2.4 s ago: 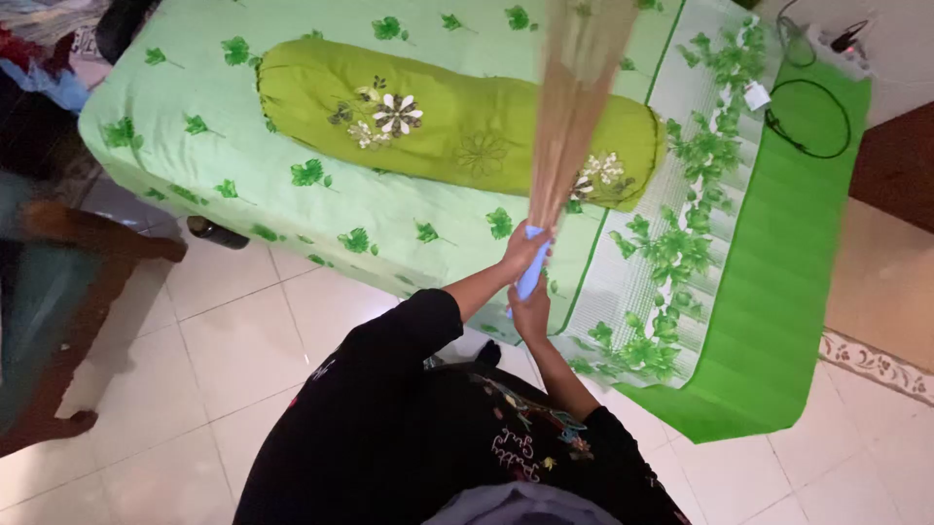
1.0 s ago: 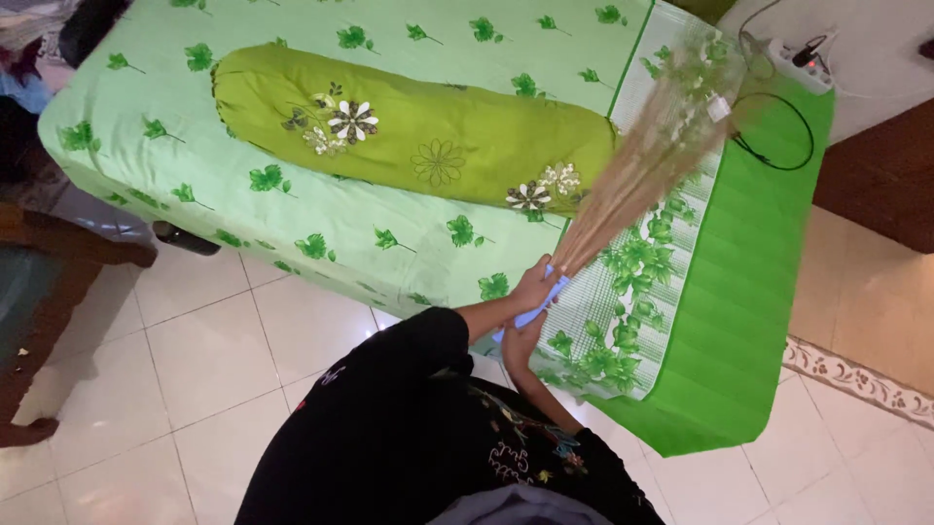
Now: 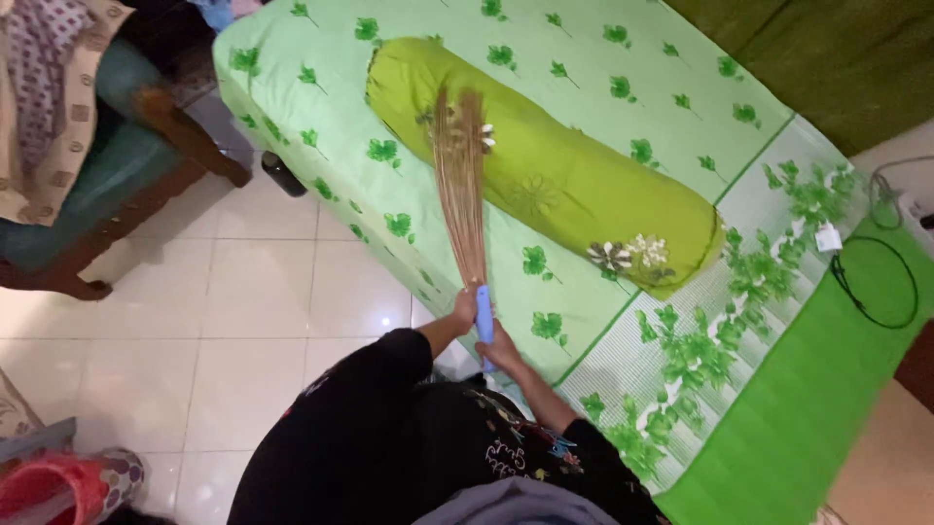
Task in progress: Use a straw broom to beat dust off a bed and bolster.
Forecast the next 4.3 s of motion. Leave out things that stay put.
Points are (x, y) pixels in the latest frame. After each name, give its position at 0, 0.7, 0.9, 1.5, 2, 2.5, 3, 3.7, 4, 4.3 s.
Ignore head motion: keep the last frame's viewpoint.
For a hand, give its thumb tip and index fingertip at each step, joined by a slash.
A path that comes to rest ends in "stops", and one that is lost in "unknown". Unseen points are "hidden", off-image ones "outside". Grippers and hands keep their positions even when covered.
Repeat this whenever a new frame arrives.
straw broom with blue handle: (464, 222) (424, 184) (450, 124) (411, 104) (393, 153) (493, 194) (625, 203) (685, 260) (579, 236) (702, 232)
left hand: (478, 265)/(491, 286) (448, 238)/(441, 242) (457, 220)/(450, 217) (421, 189)/(414, 189) (413, 206)/(408, 211) (494, 238)/(481, 246) (586, 290)/(581, 291) (639, 318)/(627, 311) (588, 291)/(586, 301) (630, 305)/(611, 305)
right hand: (477, 343)/(482, 318) (432, 304)/(437, 286) (428, 275)/(438, 255) (396, 245)/(404, 226) (395, 272)/(403, 255) (453, 292)/(463, 284) (539, 324)/(571, 314) (571, 346)/(588, 340) (548, 349)/(559, 334) (562, 327)/(582, 320)

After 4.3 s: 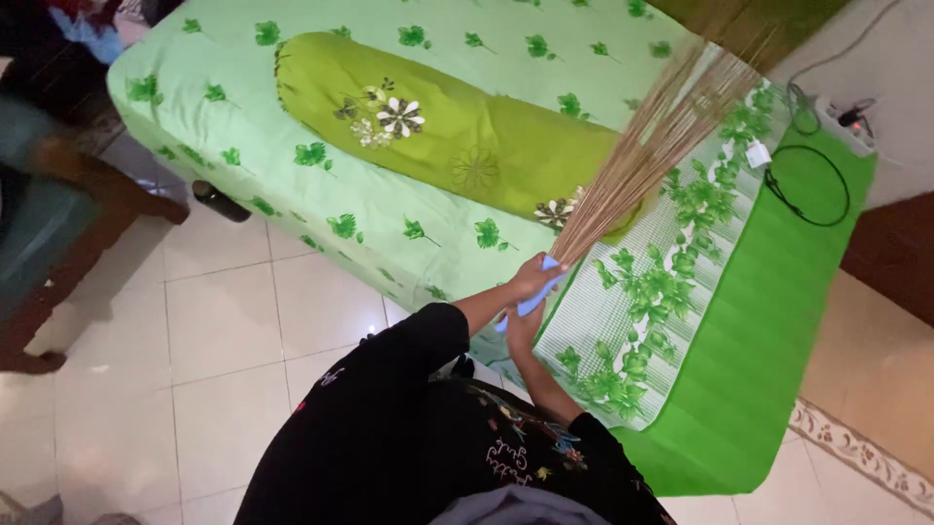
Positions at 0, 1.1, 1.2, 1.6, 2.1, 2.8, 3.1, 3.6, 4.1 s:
straw broom with blue handle: (623, 178) (346, 147) (389, 99) (321, 159) (398, 107) (349, 139) (440, 180) (376, 166) (601, 259)
left hand: (570, 265)/(554, 268) (377, 208)/(372, 212) (392, 203)/(389, 206) (352, 211)/(357, 221) (381, 201)/(379, 206) (367, 197)/(363, 203) (424, 236)/(417, 241) (403, 226)/(391, 228) (577, 311)/(565, 311)
right hand: (510, 300)/(529, 288) (369, 274)/(374, 257) (367, 258)/(377, 239) (352, 276)/(359, 263) (345, 246)/(358, 238) (346, 248)/(355, 244) (386, 262)/(395, 263) (385, 273)/(393, 268) (520, 316)/(524, 321)

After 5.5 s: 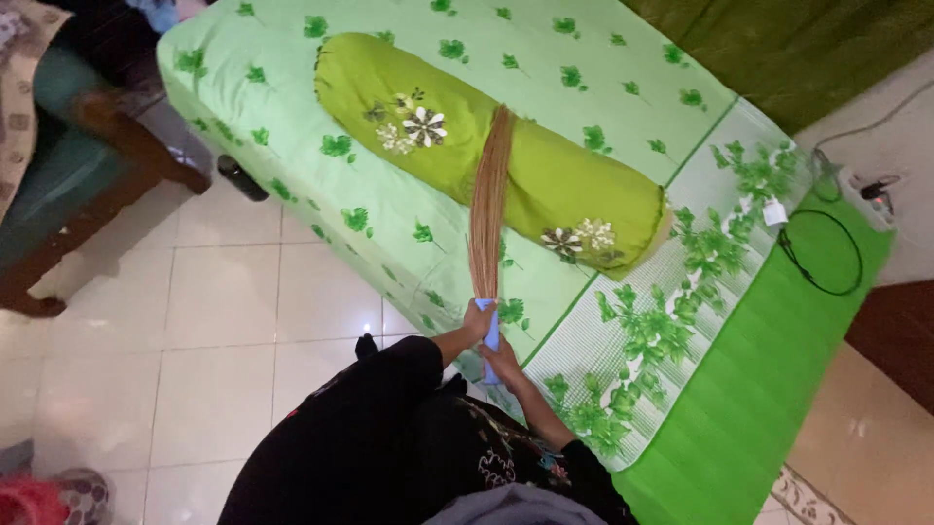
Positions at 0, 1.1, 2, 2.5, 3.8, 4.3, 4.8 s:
straw broom with blue handle: (485, 241) (460, 120) (315, 150) (392, 113) (539, 50) (522, 73) (510, 101)
green floral bolster: (490, 157) (490, 157) (490, 157) (490, 157) (474, 143) (474, 145) (468, 165)
left hand: (508, 293)/(496, 296) (408, 224)/(404, 222) (332, 201)/(328, 205) (370, 201)/(366, 197) (430, 102)/(429, 89) (416, 85)/(420, 65) (414, 121)/(415, 115)
right hand: (478, 344)/(483, 333) (368, 251)/(384, 242) (318, 257)/(327, 253) (341, 238)/(352, 230) (514, 145)/(525, 148) (531, 141)/(543, 135) (519, 183)/(533, 175)

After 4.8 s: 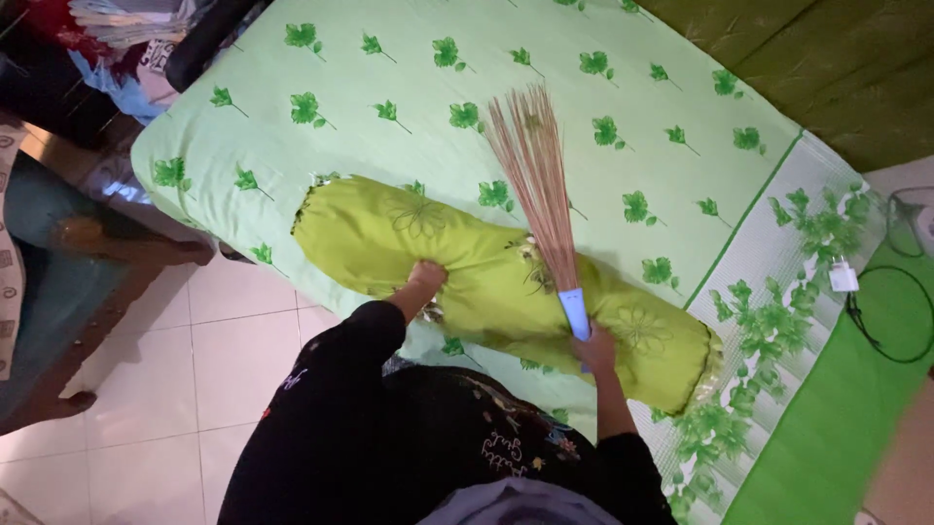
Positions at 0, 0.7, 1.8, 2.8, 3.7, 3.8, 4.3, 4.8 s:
straw broom with blue handle: (552, 226) (607, 220) (677, 205) (650, 318) (454, 297) (460, 276) (390, 291) (448, 294)
green floral bolster: (504, 292) (502, 304) (553, 267) (547, 314) stops
left hand: (443, 283)/(442, 273) (422, 283)/(430, 234) (491, 216)/(501, 189) (498, 320)/(502, 285) (445, 365)/(445, 373) (437, 361)/(440, 362) (381, 366)/(386, 369) (419, 381)/(416, 380)
right hand: (570, 336)/(584, 319) (607, 320)/(629, 299) (661, 330)/(679, 319) (593, 393)/(602, 392) (422, 384)/(415, 379) (412, 383)/(425, 361) (362, 393)/(354, 389) (386, 410)/(381, 398)

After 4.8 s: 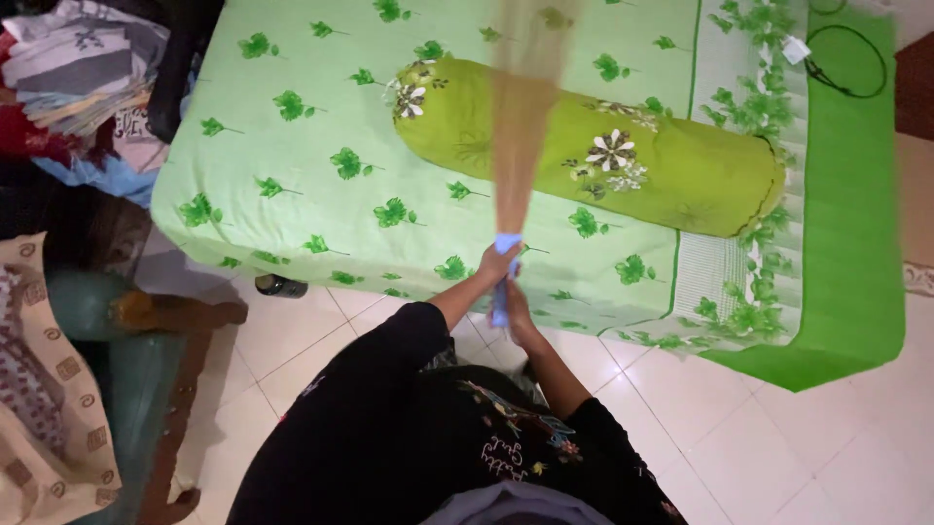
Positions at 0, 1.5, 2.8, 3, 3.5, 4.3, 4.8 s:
straw broom with blue handle: (517, 153) (654, 231) (675, 180) (550, 222) (594, 163) (448, 213) (564, 163)
left hand: (525, 242)/(520, 248) (677, 291)/(668, 295) (619, 271)/(610, 267) (559, 262)/(556, 275) (551, 261)/(546, 262) (480, 265)/(482, 274) (521, 267)/(511, 260)
right hand: (512, 273)/(500, 275) (660, 326)/(642, 340) (588, 301)/(573, 299) (536, 300)/(522, 308) (525, 289)/(510, 291) (464, 303)/(457, 320) (498, 297)/(486, 301)

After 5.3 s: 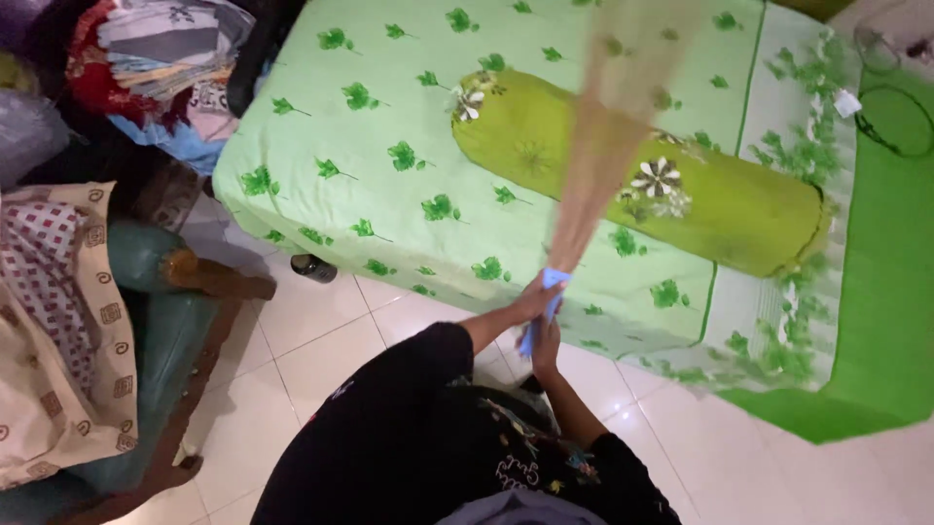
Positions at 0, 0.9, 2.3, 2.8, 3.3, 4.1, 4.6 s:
straw broom with blue handle: (593, 175) (602, 229) (771, 232) (725, 241) (866, 260) (781, 264) (666, 165)
left hand: (564, 277)/(562, 278) (605, 283)/(594, 297) (761, 288)/(748, 290) (716, 286)/(707, 291) (801, 304)/(789, 302) (745, 301)/(725, 302) (633, 240)/(628, 245)
right hand: (539, 317)/(534, 315) (568, 319)/(550, 325) (706, 324)/(695, 320) unknown

